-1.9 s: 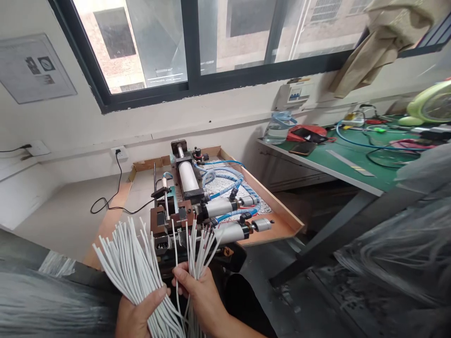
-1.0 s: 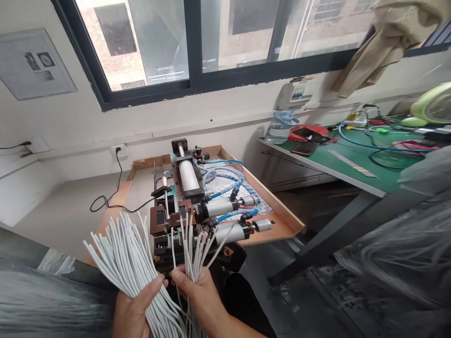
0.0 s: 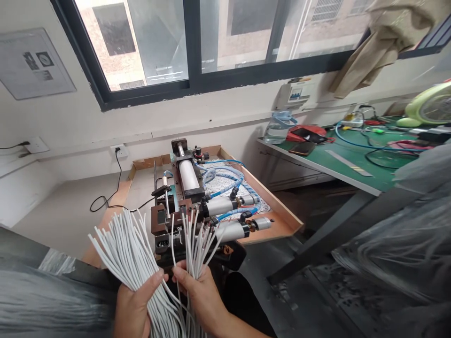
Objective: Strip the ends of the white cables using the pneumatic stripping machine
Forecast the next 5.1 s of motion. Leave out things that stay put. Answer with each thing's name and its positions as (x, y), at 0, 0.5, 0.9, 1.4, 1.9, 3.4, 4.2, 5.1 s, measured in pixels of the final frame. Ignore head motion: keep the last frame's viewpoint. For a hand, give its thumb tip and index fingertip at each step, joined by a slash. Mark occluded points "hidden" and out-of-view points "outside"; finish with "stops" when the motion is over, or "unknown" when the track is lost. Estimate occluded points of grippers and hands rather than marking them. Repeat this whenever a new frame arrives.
large bundle of white cables: (135, 266) (135, 267) (141, 268) (139, 270) (131, 270) (144, 298) (145, 294) (141, 288)
bunch of stripped white cables: (195, 255) (198, 254) (193, 263) (195, 253) (200, 256) (191, 311) (211, 302) (202, 295)
left hand: (163, 272)/(157, 264) (164, 275)/(156, 266) (170, 280)/(166, 267) (163, 280)/(159, 274) (158, 282)/(154, 276) (171, 310)/(169, 298) (178, 309)/(174, 301) (170, 303)/(167, 295)
right hand: (176, 269)/(175, 273) (178, 263)/(177, 269) (175, 277)/(174, 275) (176, 259)/(176, 267) (180, 265)/(178, 271) (182, 325)/outside (189, 326)/(187, 327) (181, 321)/(183, 324)

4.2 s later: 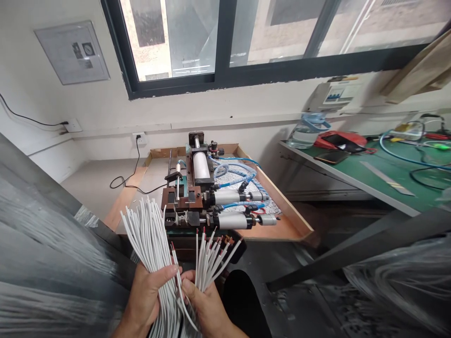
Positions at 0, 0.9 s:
bunch of stripped white cables: (206, 269) (199, 263)

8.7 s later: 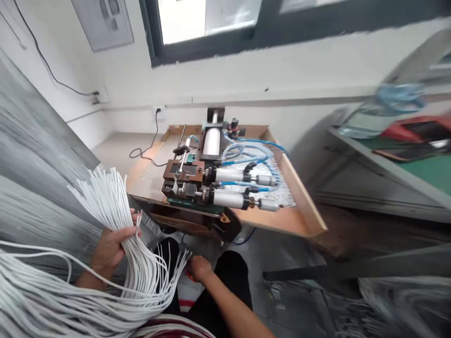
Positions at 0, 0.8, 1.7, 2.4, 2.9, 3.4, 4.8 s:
large bundle of white cables: (116, 216) (130, 214) (148, 180) (150, 175) (139, 193) (136, 206) (134, 183)
red-handled scissors: hidden (183, 249) (188, 199) (194, 194) (231, 230) (251, 206) hidden
left hand: (136, 227)/(131, 212) (146, 236)/(148, 213) (161, 196)/(163, 182) (164, 189)/(163, 178) (156, 207)/(155, 196) (154, 220)/(152, 207) (154, 196)/(150, 187)

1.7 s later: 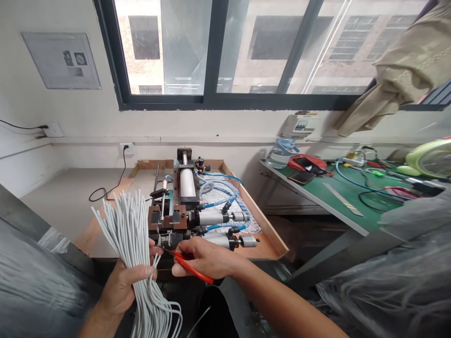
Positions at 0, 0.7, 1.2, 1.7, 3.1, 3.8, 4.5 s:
large bundle of white cables: (133, 246) (134, 237) (121, 268) (120, 293) (110, 252) (121, 245) (118, 248)
red-handled scissors: (185, 263) (190, 255) (230, 285) (234, 244) hidden hidden hidden
small bunch of stripped white cables: hidden hidden hidden hidden (164, 257) (179, 263) (181, 257)
left hand: (151, 267)/(151, 243) (154, 253)/(149, 236) (146, 284)/(141, 265) (148, 310)/(140, 285) (138, 263)/(131, 251) (147, 255)/(139, 245) (143, 257)/(136, 248)
right hand: (177, 274)/(184, 269) (179, 259)/(190, 257) (224, 287)/(232, 289) (231, 234)/(234, 230) (164, 249)/(158, 255) (162, 268)/(159, 274) (162, 256)/(160, 262)

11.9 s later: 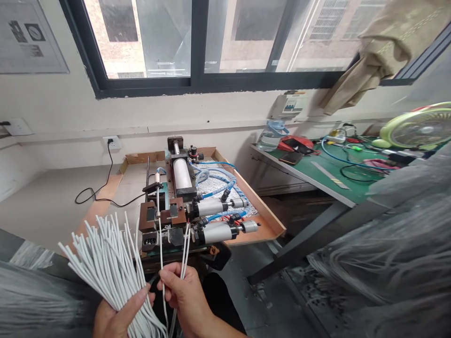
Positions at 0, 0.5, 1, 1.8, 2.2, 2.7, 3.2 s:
large bundle of white cables: (114, 274) (117, 277) (112, 268) (113, 274) (111, 272) (117, 272) (115, 265)
small bunch of stripped white cables: (185, 261) (171, 265) (180, 251) (184, 264) (186, 258) (180, 263) (184, 246)
left hand: (144, 289)/(143, 282) (150, 289)/(145, 278) (142, 279)/(139, 273) (147, 288)/(145, 281) (144, 285)/(141, 279) (149, 286)/(146, 276) (145, 277)/(143, 272)
right hand: (162, 270)/(162, 278) (152, 276)/(151, 289) (163, 255)/(159, 260) (163, 269)/(160, 279) (164, 268)/(165, 279) (157, 270)/(157, 280) (167, 251)/(169, 263)

